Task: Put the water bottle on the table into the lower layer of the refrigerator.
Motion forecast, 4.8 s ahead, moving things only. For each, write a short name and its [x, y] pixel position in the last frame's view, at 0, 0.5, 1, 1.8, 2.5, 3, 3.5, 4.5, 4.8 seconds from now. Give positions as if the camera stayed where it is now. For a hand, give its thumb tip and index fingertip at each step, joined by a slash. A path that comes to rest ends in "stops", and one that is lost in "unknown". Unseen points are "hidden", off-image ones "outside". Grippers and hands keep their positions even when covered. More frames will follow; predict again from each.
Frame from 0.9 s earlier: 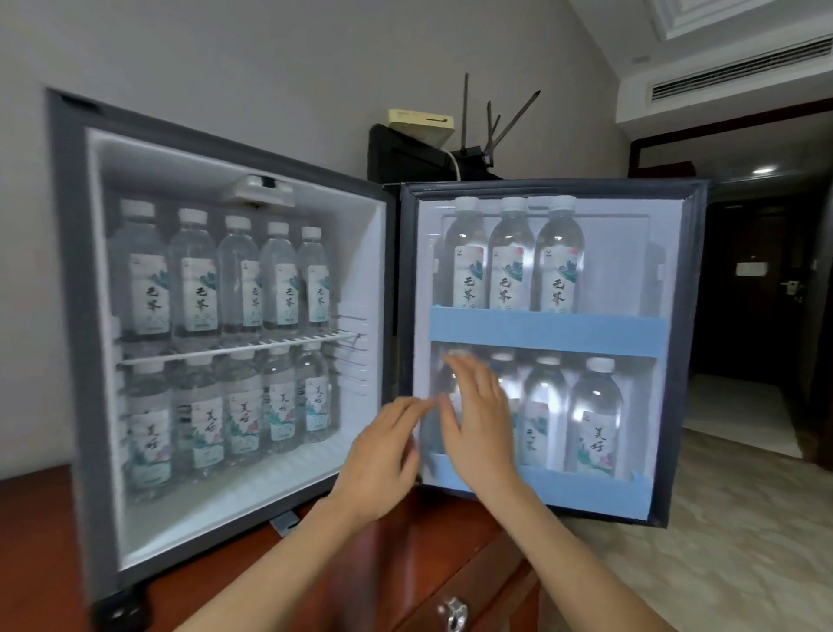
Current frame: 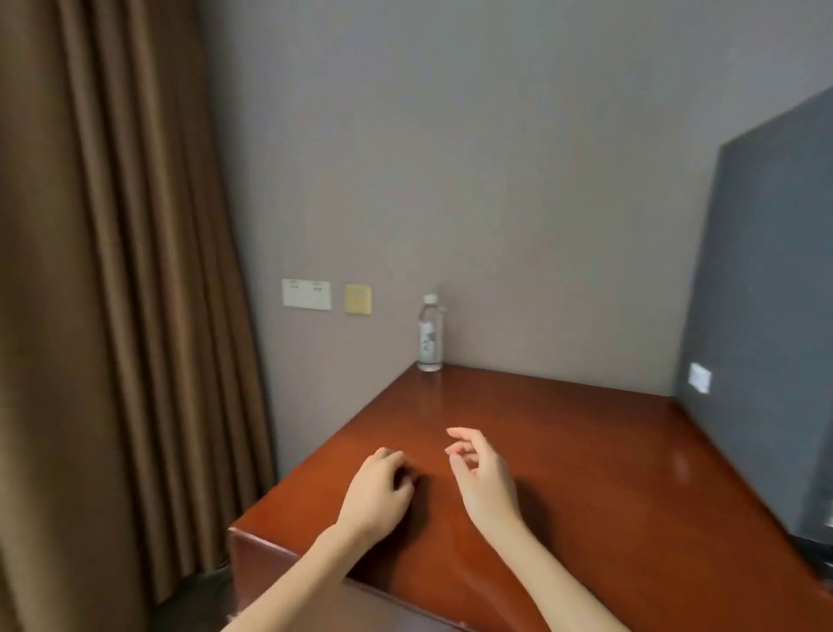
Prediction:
clear water bottle with white cap: [429, 335] [429, 335] [429, 335] [427, 333] [416, 343] [436, 374] [471, 411] outside hidden
left hand: [406, 474]/[411, 476] [384, 426]/[391, 418] [400, 388]/[402, 377] [407, 379]/[409, 366] [402, 372]/[399, 363] [432, 387]/[426, 382] [468, 426]/[460, 418] outside unknown
right hand: [455, 459]/[444, 440] [431, 419]/[430, 409] [428, 377]/[431, 376] [415, 348]/[449, 340] [404, 360]/[416, 356] [432, 373]/[431, 388] [467, 409]/[471, 424] outside unknown

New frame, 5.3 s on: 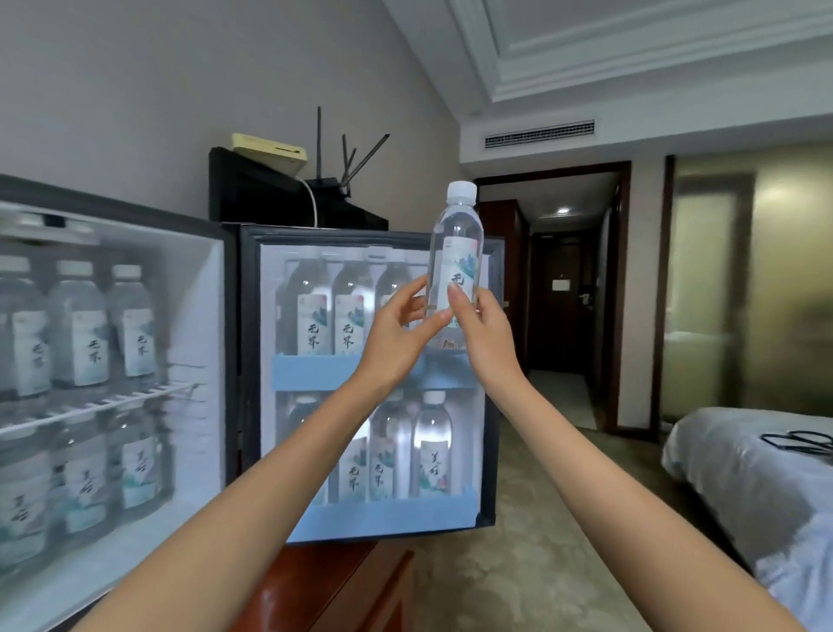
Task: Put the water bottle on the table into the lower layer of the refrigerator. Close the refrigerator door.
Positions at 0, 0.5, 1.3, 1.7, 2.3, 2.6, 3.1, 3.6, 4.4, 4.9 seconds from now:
clear water bottle with white cap: [456, 267] [444, 281] [436, 314] [441, 318] [441, 318] [441, 318] [441, 318] hidden hidden hidden
gray mini fridge door: [374, 384] [374, 384] [374, 384] [374, 384] [375, 382] [376, 392] [322, 448] [125, 459] [88, 419] [98, 412]
left hand: [448, 313]/[432, 277] [424, 337]/[422, 295] [423, 360]/[434, 324] [425, 377]/[437, 348] [410, 382]/[426, 360] [394, 401]/[410, 365] [293, 429]/[295, 361] outside outside outside
right hand: [447, 289]/[447, 288] [434, 307]/[441, 298] [436, 335]/[461, 307] [483, 344]/[512, 326] [495, 364]/[508, 364] [492, 380]/[510, 377] [398, 475]/[445, 434] outside/[3, 470] outside outside

